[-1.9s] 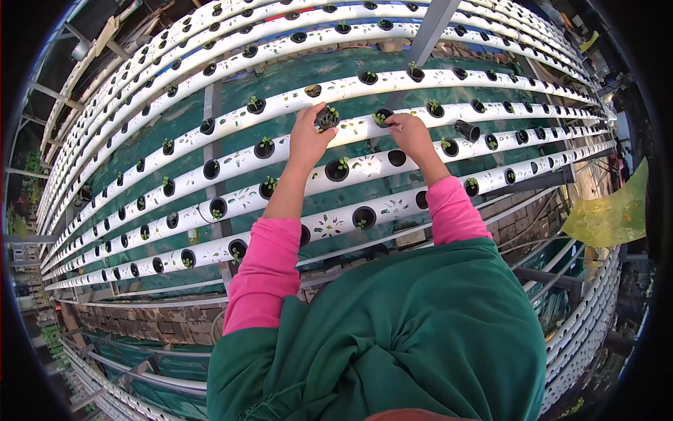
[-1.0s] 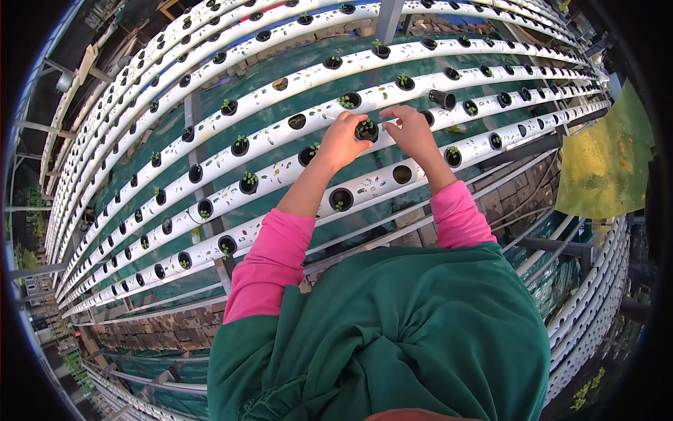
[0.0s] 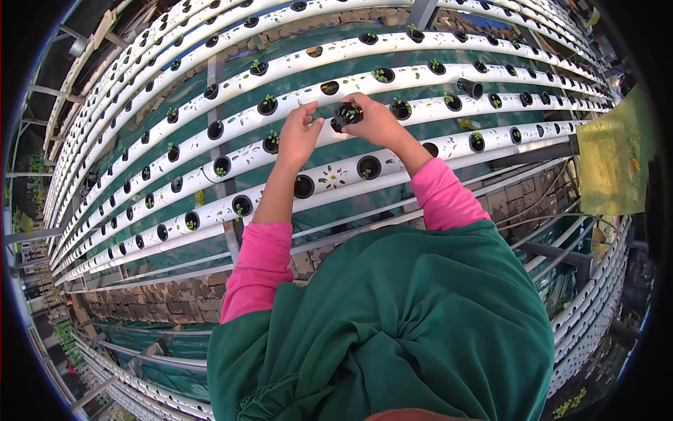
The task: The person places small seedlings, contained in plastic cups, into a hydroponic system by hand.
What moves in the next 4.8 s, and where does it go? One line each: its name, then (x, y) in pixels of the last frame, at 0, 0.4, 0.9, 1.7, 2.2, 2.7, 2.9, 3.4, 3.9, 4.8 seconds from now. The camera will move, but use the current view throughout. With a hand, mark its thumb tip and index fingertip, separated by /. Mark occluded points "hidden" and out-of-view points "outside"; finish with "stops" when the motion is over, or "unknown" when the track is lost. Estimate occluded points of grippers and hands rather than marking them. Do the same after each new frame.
black net cup with seedling: (348, 114) (421, 131) (435, 148) (429, 149) stops
black net cup with seedling: (368, 167) (368, 167) (371, 163) (361, 96) (366, 96) (347, 88) (335, 94) (303, 83) (317, 48) (313, 51)
left hand: (321, 121)/(314, 104) (366, 188)/(378, 155) (370, 178)/(377, 153) (350, 89)/(356, 88) (359, 90)/(356, 84) (347, 85)/(329, 69) (342, 109)/(321, 71) (299, 112)/(271, 78) (231, 139)/(216, 122) (277, 156)/(261, 130)
right hand: (346, 131)/(346, 104) (422, 150)/(418, 124) (442, 160)/(435, 138) (380, 119)/(384, 108) (387, 117)/(390, 111) (371, 114)/(373, 106) (359, 109)/(358, 92) (314, 91)/(314, 85) (318, 53)/(319, 48) (308, 201)/(299, 175)

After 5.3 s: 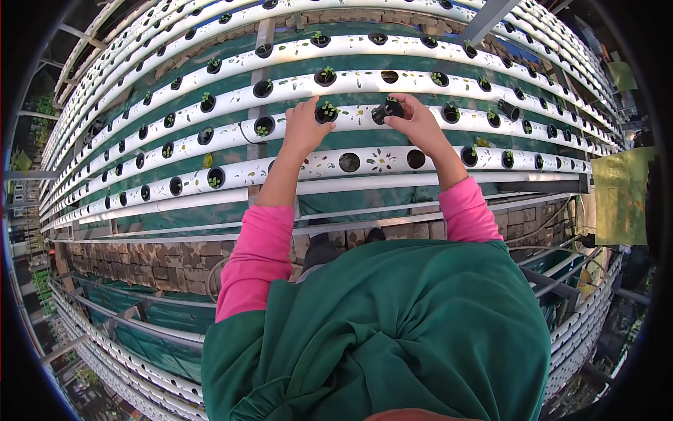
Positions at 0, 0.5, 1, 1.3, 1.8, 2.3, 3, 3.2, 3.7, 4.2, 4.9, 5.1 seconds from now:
black net cup with seedling: (388, 111) (392, 69) (388, 75) stops
black net cup with seedling: (326, 112) (327, 113) (327, 114) (323, 110) (375, 119) (420, 151) (417, 157) stops
black net cup with seedling: (325, 76) (325, 76) (327, 69) (365, 68) (397, 106) stops
left hand: (331, 127)/(315, 98) (330, 128)/(316, 100) (334, 129)/(320, 105) (332, 125)/(318, 100) (384, 137)/(376, 109) (425, 170)/(419, 141) (374, 164)/(363, 134) (312, 152)/(295, 131) (250, 133)/(239, 118) (254, 117)/(248, 105) stops
right hand: (387, 119)/(389, 98) (381, 77)/(395, 59) (322, 83)/(334, 61) (361, 78)/(367, 59) (399, 119)/(398, 92) (435, 130)/(437, 108) (385, 147)/(382, 124) (335, 159)/(330, 138) (281, 127)/(281, 116) (287, 116)/(289, 110) (282, 121)/(284, 113) (282, 119)/(285, 110)

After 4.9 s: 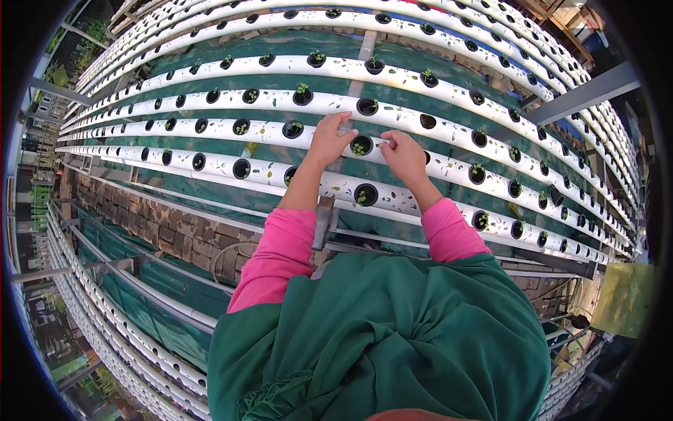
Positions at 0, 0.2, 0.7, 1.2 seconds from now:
right hand: (382, 148)/(384, 139) (383, 145)/(385, 137) (382, 136)/(386, 137) (388, 129)/(395, 136)

